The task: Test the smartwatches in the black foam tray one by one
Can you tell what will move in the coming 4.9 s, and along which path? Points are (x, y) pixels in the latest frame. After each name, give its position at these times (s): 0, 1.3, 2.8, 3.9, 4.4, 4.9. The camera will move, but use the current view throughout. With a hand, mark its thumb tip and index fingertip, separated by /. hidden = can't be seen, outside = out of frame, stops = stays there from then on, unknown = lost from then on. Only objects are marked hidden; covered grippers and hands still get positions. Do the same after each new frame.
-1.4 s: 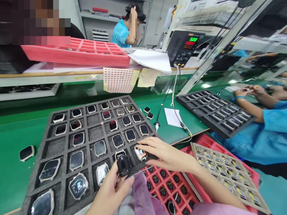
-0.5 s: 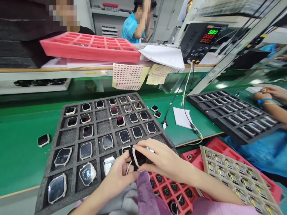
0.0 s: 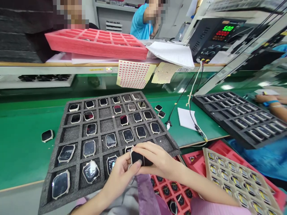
left hand: (143, 159)/(145, 158) (137, 157)/(139, 167) (143, 164)/(145, 160) (143, 164)/(145, 162) (143, 164)/(144, 165) (142, 164)/(144, 166)
right hand: (136, 171)/(133, 150) (141, 162)/(131, 147) (140, 166)/(133, 154) (139, 168)/(133, 155) (139, 167)/(135, 152) (139, 165)/(134, 152)

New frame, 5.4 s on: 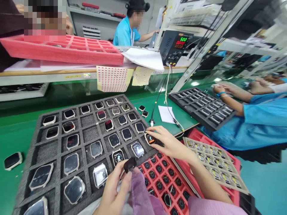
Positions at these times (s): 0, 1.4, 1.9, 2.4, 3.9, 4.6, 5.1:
black foam tray: (94, 146) (101, 132) (104, 133) stops
silver smartwatch: (150, 139) (146, 132) stops
silver smartwatch: (37, 208) (37, 208) (37, 208) (37, 208) (57, 175) (64, 176) (71, 173)
silver smartwatch: (74, 189) (74, 189) (74, 189) (74, 189) (87, 153) (89, 157) (91, 159)
left hand: (132, 175)/(134, 161) (41, 205)/(26, 173) unknown
right hand: (153, 144)/(146, 133) (142, 124)/(140, 120) unknown

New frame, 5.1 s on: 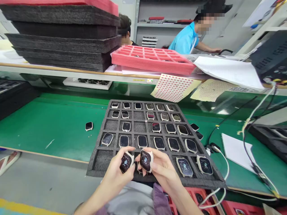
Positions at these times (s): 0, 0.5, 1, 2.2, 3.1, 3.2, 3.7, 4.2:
left hand: (132, 163)/(133, 148) (132, 164)/(133, 150) (132, 163)/(132, 149) (132, 162)/(130, 149) (128, 167)/(127, 144) (128, 167)/(128, 145) (132, 165)/(127, 152) (132, 167)/(131, 157)
right hand: (151, 163)/(144, 148) (150, 165)/(144, 149) (150, 166)/(144, 150) (150, 165)/(142, 150) (142, 171)/(141, 148) (142, 168)/(141, 146) (142, 172)/(141, 144) (147, 161)/(142, 146)

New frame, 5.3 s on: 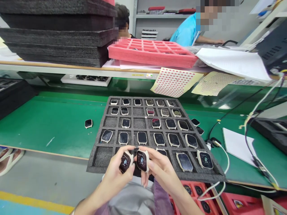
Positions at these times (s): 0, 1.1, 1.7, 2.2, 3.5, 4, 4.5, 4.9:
silver smartwatch: (126, 162) (126, 164) (126, 160) (126, 158) (105, 156) (119, 158) (122, 156) (124, 158)
silver smartwatch: (143, 160) (143, 161) (143, 159) (146, 157) (129, 159) stops
silver smartwatch: hidden hidden hidden hidden (140, 162) (140, 161) (146, 151) (145, 155)
left hand: (132, 163)/(133, 147) (132, 165)/(134, 152) (134, 164)/(131, 145) (124, 159)/(129, 143) (105, 156)/(109, 140) (128, 159)/(126, 145) (130, 158)/(128, 143) (133, 160)/(131, 145)
right hand: (147, 161)/(139, 148) (148, 160)/(140, 148) (150, 159)/(141, 143) (149, 156)/(144, 138) (131, 168)/(130, 147) (138, 162)/(136, 154) (150, 151)/(142, 138) (150, 155)/(141, 142)

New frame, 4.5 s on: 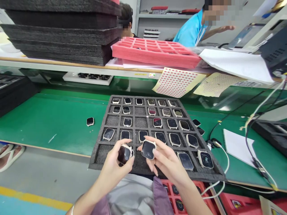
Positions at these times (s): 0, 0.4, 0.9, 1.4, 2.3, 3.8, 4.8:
silver smartwatch: (148, 149) (148, 153) (148, 158) (148, 158) (149, 156) (148, 156) (143, 157)
left hand: (133, 156)/(131, 141) (135, 158)/(133, 143) (133, 159)/(133, 148) (132, 158)/(131, 146) (130, 155)/(128, 144) (129, 156)/(133, 141) (125, 151)/(129, 141)
right hand: (153, 149)/(145, 137) (152, 153)/(143, 141) (152, 159)/(143, 146) (152, 160)/(145, 148) (153, 158)/(146, 146) (147, 154)/(143, 139) (162, 154)/(160, 145)

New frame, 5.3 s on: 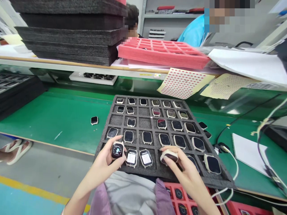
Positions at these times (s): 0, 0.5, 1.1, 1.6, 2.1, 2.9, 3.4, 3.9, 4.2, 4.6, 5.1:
silver smartwatch: (117, 150) (124, 148) (122, 152) (121, 154) (120, 153) (120, 153) (123, 150) (130, 151) (132, 152) (132, 154) (131, 155)
silver smartwatch: (170, 156) (162, 147) (165, 152) (163, 157) (163, 157) (163, 156) (162, 155) (160, 156) (160, 156) (160, 157) (168, 161)
left hand: (125, 155)/(122, 135) (132, 148)/(129, 138) (131, 152)/(128, 141) (130, 154)/(129, 144) (130, 154)/(127, 144) (130, 152)/(126, 142) (132, 152)/(126, 136) (129, 151)/(133, 137) (130, 152)/(135, 138) (131, 154)/(136, 140) (133, 153)/(137, 143)
right hand: (165, 156)/(163, 153) (167, 148)/(163, 131) (169, 152)/(162, 140) (168, 157)/(159, 144) (168, 157)/(158, 144) (168, 155)/(158, 143) (168, 153)/(157, 141) (164, 152)/(155, 138) (162, 153)/(155, 139) (157, 166)/(157, 140) (177, 164)/(173, 148)

